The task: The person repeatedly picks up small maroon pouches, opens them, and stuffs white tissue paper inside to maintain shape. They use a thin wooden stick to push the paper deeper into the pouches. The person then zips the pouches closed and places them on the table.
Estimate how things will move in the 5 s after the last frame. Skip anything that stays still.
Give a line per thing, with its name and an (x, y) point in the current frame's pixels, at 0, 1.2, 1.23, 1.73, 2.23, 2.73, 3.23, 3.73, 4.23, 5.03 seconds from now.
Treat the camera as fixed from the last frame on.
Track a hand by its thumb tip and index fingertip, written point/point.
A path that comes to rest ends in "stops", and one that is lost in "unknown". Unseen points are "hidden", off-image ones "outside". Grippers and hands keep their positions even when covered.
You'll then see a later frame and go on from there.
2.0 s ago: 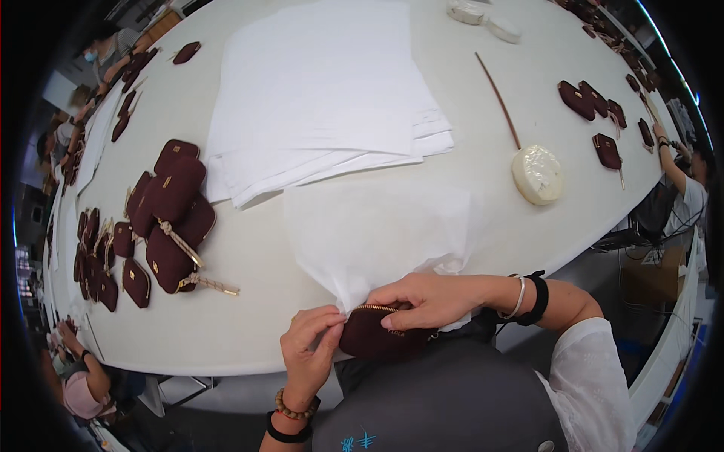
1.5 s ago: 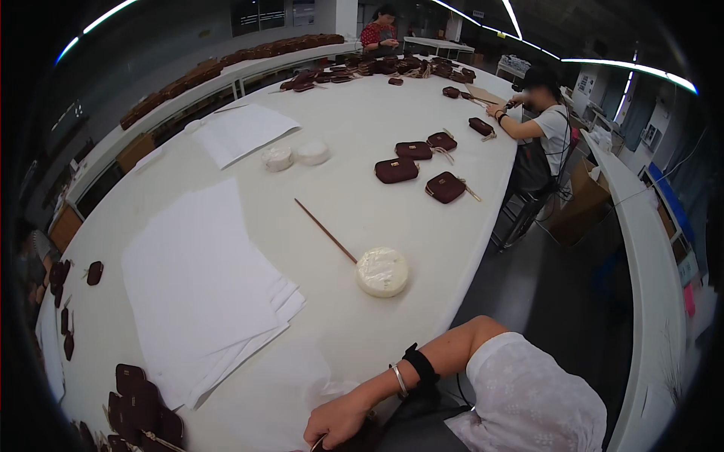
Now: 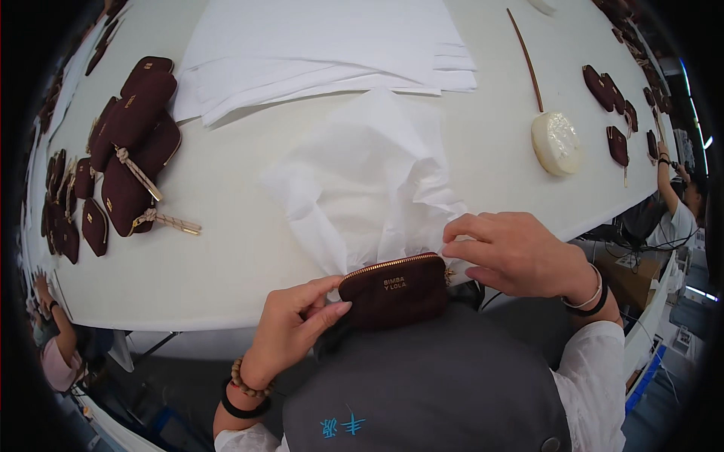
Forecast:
maroon zip pouch with gold lettering: (395, 293) (391, 298) (393, 293) (385, 281) (303, 201) (315, 200) (268, 203) (369, 244) (378, 234) (339, 259)
crumpled white tissue paper: (371, 186) (361, 222) (357, 212) (360, 199) (359, 133) (388, 161) (370, 166) (450, 220) (383, 304) (379, 318)
thin wooden stick: (527, 59) (527, 59) (527, 59) (527, 59) (527, 59) (514, 45) (451, 181) (447, 246) (444, 247) (438, 249)
left hand: (348, 311)/(345, 282) (340, 283)/(350, 286) (336, 274)/(345, 276) (328, 263)/(325, 243) (304, 205)/(299, 173) (337, 217)/(269, 163) (245, 196)/(228, 155) (383, 266)/(340, 186) (376, 286)/(330, 204) (331, 279)/(306, 203)
right hand: (469, 261)/(452, 248) (418, 262)/(401, 274) (417, 249)/(399, 264) (410, 222)/(393, 245) (413, 233)/(396, 218) (532, 87)/(532, 80) (547, 200)/(554, 212) (456, 245)/(459, 249) (464, 233)/(467, 233) (436, 250)/(453, 248)

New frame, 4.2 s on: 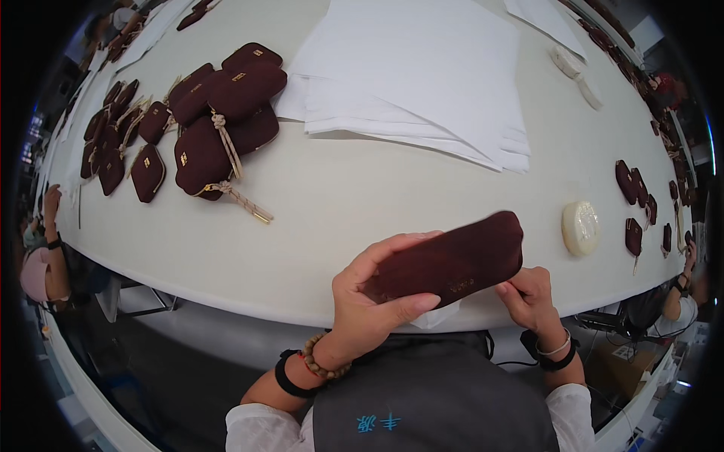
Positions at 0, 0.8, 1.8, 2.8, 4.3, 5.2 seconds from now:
maroon zip pouch with gold lettering: (446, 262) (404, 277) (385, 292) (397, 312) (402, 262) (421, 322)
crumpled white tissue paper: (436, 316) (424, 331) (455, 269) (441, 273) (406, 326) (420, 271)
thin wooden stick: (478, 290) (474, 290) (483, 278) (464, 292) (513, 290) (503, 184)
left hand: (433, 302)/(415, 231) (396, 290)/(388, 226) (403, 308)/(398, 261) (408, 322)/(398, 273) (385, 267)/(355, 232) (393, 291)/(397, 258)
right hand: (493, 286)/(495, 286) (470, 294)/(483, 296) (489, 282)/(507, 286) (459, 298)/(475, 296) (433, 296)/(455, 301) (456, 277)/(431, 261)

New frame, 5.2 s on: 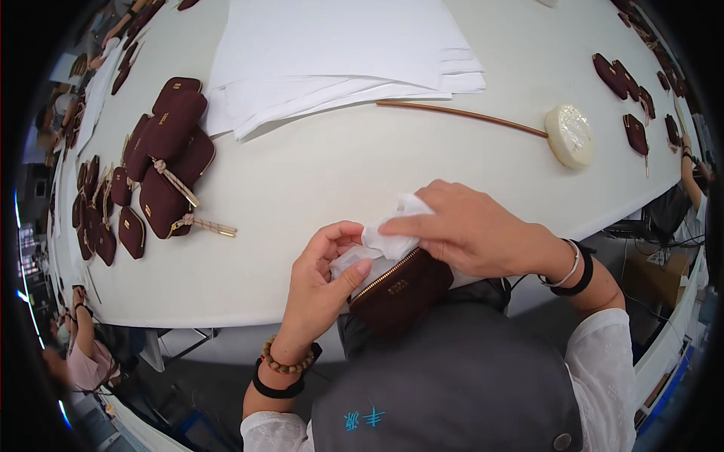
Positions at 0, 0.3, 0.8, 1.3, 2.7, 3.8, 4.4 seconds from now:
maroon zip pouch with gold lettering: (402, 292) (404, 284) (417, 284) (421, 291) (417, 303) (427, 301) (384, 226)
crumpled white tissue paper: (385, 237) (388, 231) (389, 240) (403, 247) (425, 268) hidden hidden
left hand: (366, 265)/(360, 229) (351, 288)/(345, 261) (391, 300)/(368, 294) (400, 301)/(391, 265) (389, 316)/(386, 292) (400, 300)/(381, 282) (385, 233)/(347, 185)
right hand: (425, 233)/(388, 225) (448, 215)/(424, 191) (436, 242)/(421, 237) (431, 257)/(427, 219) (449, 302)/(445, 286) (450, 277)/(455, 263) (433, 239)/(426, 218)

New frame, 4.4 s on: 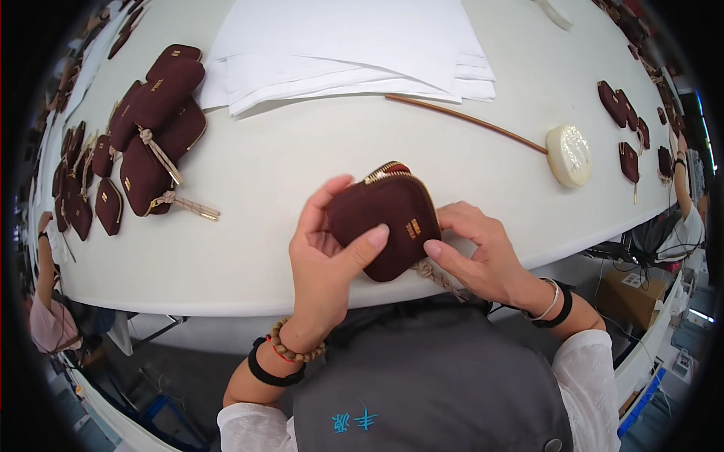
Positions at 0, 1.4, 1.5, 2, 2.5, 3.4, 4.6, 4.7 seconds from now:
maroon zip pouch with gold lettering: (385, 224) (419, 209) (401, 205) (381, 265) (391, 255) (394, 267) stops
white tissue paper sheet: (345, 32) (345, 32) (345, 32) (345, 32) outside outside outside outside
left hand: (384, 231)/(346, 176) (418, 258)/(391, 189) (401, 256)/(365, 184) (357, 243)/(353, 216) (360, 232)/(357, 210) (289, 187)/(299, 164) (365, 64)/(365, 64) (366, 65)/(366, 65)
right hand: (430, 242)/(424, 219) (441, 222)/(408, 225) (433, 221)/(405, 226) (377, 112)/(388, 103) (400, 55)/(408, 60) (388, 52)/(395, 48) (402, 45)/(404, 44) (404, 47)/(406, 48)

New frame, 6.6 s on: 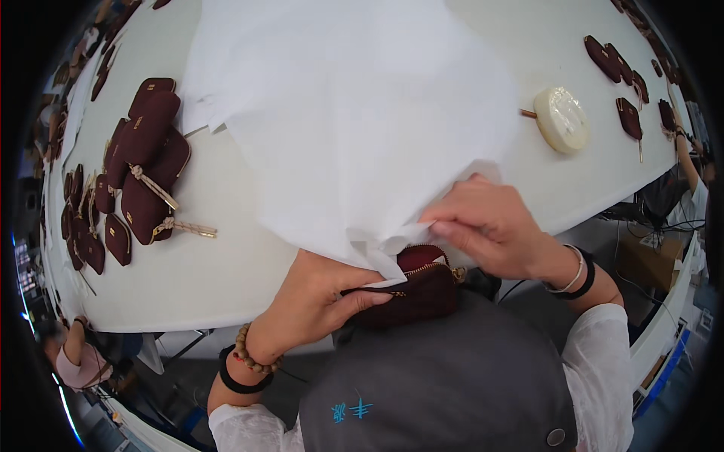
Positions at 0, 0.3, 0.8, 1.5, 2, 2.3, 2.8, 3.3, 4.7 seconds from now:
maroon zip pouch with gold lettering: (407, 292) (401, 307) (396, 310) (397, 305) (403, 292) (401, 296) (404, 291) (405, 294) (392, 293)
white tissue paper sheet: (368, 130) (364, 143) (354, 157) (380, 151) (403, 134) (414, 128) (408, 131) (420, 148) (347, 151)
left hand: (383, 305)/(386, 284) (374, 309)/(372, 284) (372, 320)/(362, 302) (365, 294)/(354, 271) (320, 274)/(323, 233) (349, 259)/(366, 220) (337, 255)/(344, 241) (341, 278)/(342, 262) (325, 274)/(336, 262)
right hand: (438, 243)/(434, 240) (425, 311)/(439, 292) (429, 299)/(423, 283) (413, 280)/(423, 290) (412, 238)/(443, 254) (409, 255)/(439, 259) (415, 254)/(443, 259) (417, 250)/(440, 257) (421, 268)/(426, 250)

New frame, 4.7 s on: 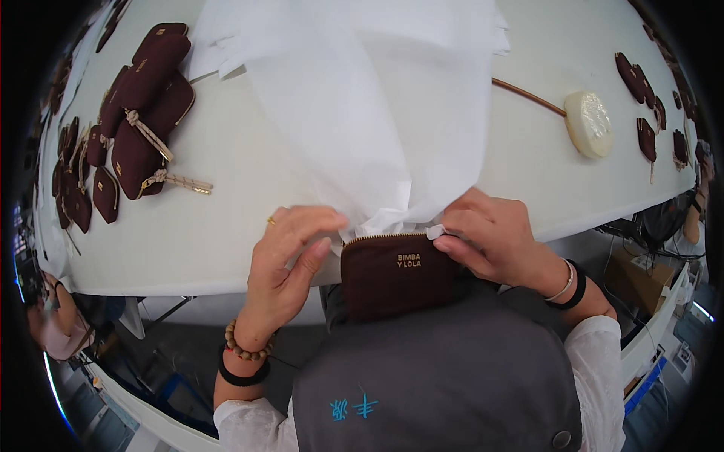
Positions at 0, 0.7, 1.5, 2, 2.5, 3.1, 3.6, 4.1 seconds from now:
maroon zip pouch with gold lettering: (398, 275) (391, 295) (388, 287) (398, 299) (405, 284) (402, 298) (396, 287) (400, 282)
white tissue paper sheet: (373, 113) (308, 147) (310, 132) (349, 131) (321, 125) (367, 142) (363, 131) (418, 121)
left hand: (332, 247)/(345, 234) (366, 294)/(355, 260) (370, 289)/(341, 294) (374, 282)/(344, 287) (401, 275)/(387, 250) (401, 289)/(399, 261) (383, 272)/(377, 235) (318, 254)/(345, 237)
right hand: (438, 250)/(446, 231) (431, 272)/(408, 252) (439, 254)/(432, 223) (434, 273)/(423, 268) (451, 252)/(436, 240) (436, 287)/(436, 275) (436, 265)/(433, 254) (447, 251)/(449, 262)

